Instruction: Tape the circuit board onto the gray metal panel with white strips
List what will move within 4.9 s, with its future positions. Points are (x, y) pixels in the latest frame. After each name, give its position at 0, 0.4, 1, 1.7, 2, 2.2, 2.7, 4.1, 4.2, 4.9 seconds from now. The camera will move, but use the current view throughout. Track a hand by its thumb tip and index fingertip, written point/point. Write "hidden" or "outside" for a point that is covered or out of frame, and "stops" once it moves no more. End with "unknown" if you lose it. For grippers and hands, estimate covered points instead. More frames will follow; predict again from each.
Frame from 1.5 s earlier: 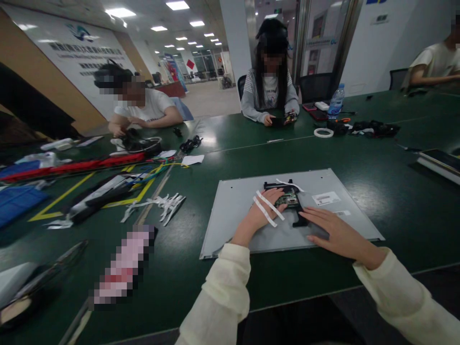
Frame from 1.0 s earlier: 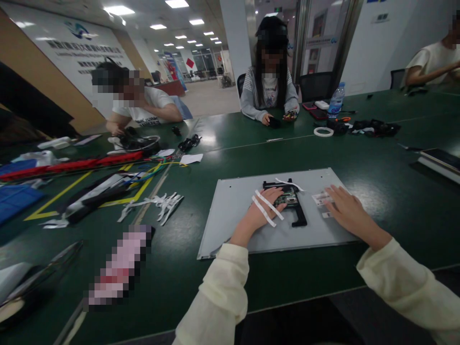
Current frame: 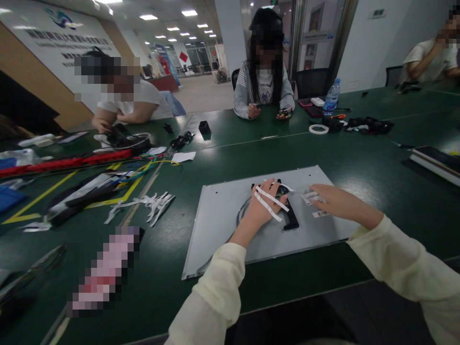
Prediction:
right hand: (313, 201)/(306, 188) (296, 191)/(288, 188) (297, 191)/(291, 190) (299, 196)/(289, 192) (300, 196)/(289, 192) (301, 196)/(290, 192) (299, 197)/(290, 191) (297, 194)/(289, 191) (299, 190)/(290, 187) (284, 207)/(280, 191)

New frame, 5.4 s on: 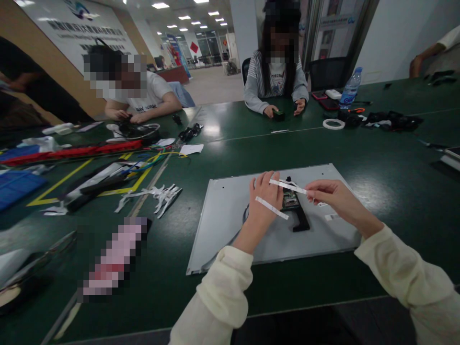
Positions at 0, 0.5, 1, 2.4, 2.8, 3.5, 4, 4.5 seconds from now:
white tape strip: (288, 186) (301, 206) (302, 215) stops
white tape strip: (272, 208) (268, 208) (277, 219) (278, 221) (284, 225) (284, 227) (278, 220) (285, 227)
left hand: (280, 187)/(281, 174) (298, 204)/(295, 212) (295, 213)/(294, 218) (289, 217)/(292, 215) (291, 217)/(293, 214) (285, 218)/(285, 219) (283, 210)/(283, 212) (290, 217)/(289, 216)
right hand: (307, 195)/(303, 193) (310, 201)/(309, 202) (311, 210)/(308, 211) (311, 210)/(308, 208) (310, 211)/(308, 211) (319, 208)/(319, 207) (320, 204)/(314, 202) (316, 210)/(313, 208)

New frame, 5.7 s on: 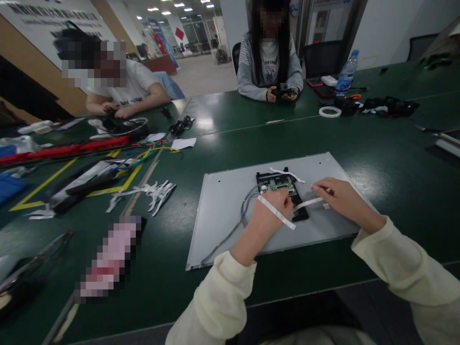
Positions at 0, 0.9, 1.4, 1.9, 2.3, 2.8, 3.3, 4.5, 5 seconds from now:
white tape strip: (306, 203) (301, 206) (300, 207) (304, 205) (302, 205) (301, 206) (298, 207) (305, 195) (297, 192)
white tape strip: (276, 212) (282, 217) (282, 218) (283, 217) (282, 218) (275, 212) (271, 210) (264, 204) (255, 205)
left hand: (287, 198)/(285, 201) (292, 203)/(290, 203) (293, 205)/(290, 205) (293, 204)/(290, 205) (293, 205)/(290, 205) (288, 198)/(283, 201) (286, 195)/(280, 199) (300, 197)/(300, 203) (277, 191)/(281, 197)
right hand: (316, 190)/(312, 192) (307, 202)/(307, 203) (308, 201)/(303, 199) (314, 198)/(308, 198) (312, 202)/(308, 200) (315, 199)/(305, 199) (308, 205)/(305, 205) (313, 195)/(314, 198) (315, 195)/(307, 191)

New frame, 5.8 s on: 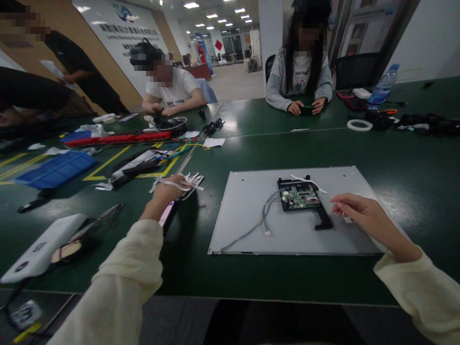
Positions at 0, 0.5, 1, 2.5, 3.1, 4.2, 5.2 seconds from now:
white tape strip: (168, 183) (177, 179) (185, 182) (310, 208) (321, 222) (323, 211) (324, 211)
left hand: (196, 187)/(186, 186) (202, 177)/(188, 182) (205, 178)/(185, 183) (310, 183)/(310, 160) (306, 185)/(307, 166) (315, 211)/(311, 215) (315, 214)/(309, 213)
right hand: (339, 205)/(331, 202) (336, 207)/(329, 207) (337, 208)/(328, 207) (329, 210)/(324, 211) (333, 209)/(330, 208) (334, 208)/(334, 210) (334, 210)/(340, 209)

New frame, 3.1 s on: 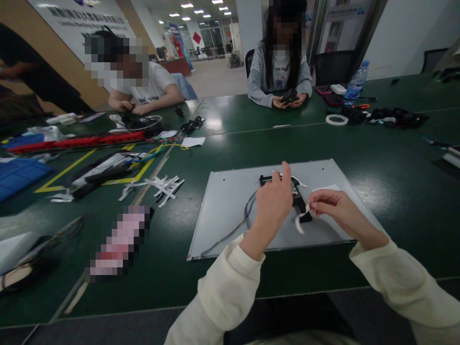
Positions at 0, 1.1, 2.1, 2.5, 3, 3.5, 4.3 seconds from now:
white tape strip: (299, 219) (303, 208) (304, 208) (305, 208) (296, 211) stops
left hand: (285, 183)/(285, 164) (295, 208)/(292, 213) (296, 211)/(290, 210) (284, 212)/(279, 212) (257, 217)/(249, 201) (248, 220)/(241, 202) (243, 221)/(239, 204)
right hand: (310, 206)/(308, 204) (313, 204)/(314, 205) (314, 205)/(319, 204) (323, 202)/(322, 201) (310, 217)/(306, 193) (309, 218)/(305, 193) (315, 208)/(310, 189)

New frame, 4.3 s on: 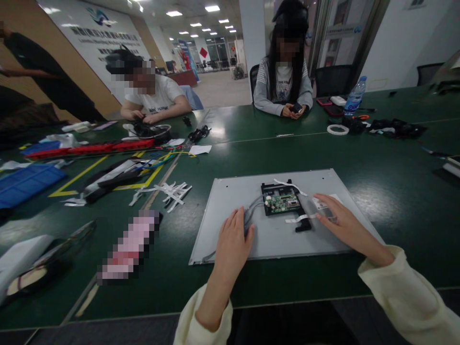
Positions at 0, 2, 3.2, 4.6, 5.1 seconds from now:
white tape roll: (337, 129) (335, 129) (293, 194) (298, 182) (301, 181)
left hand: (251, 226)/(247, 209) (248, 225)/(244, 204) (289, 189)/(292, 194) (285, 193)/(281, 181) (286, 197)/(286, 196)
right hand: (320, 214)/(315, 195) (330, 137)/(336, 133) (301, 203)/(297, 201) stops

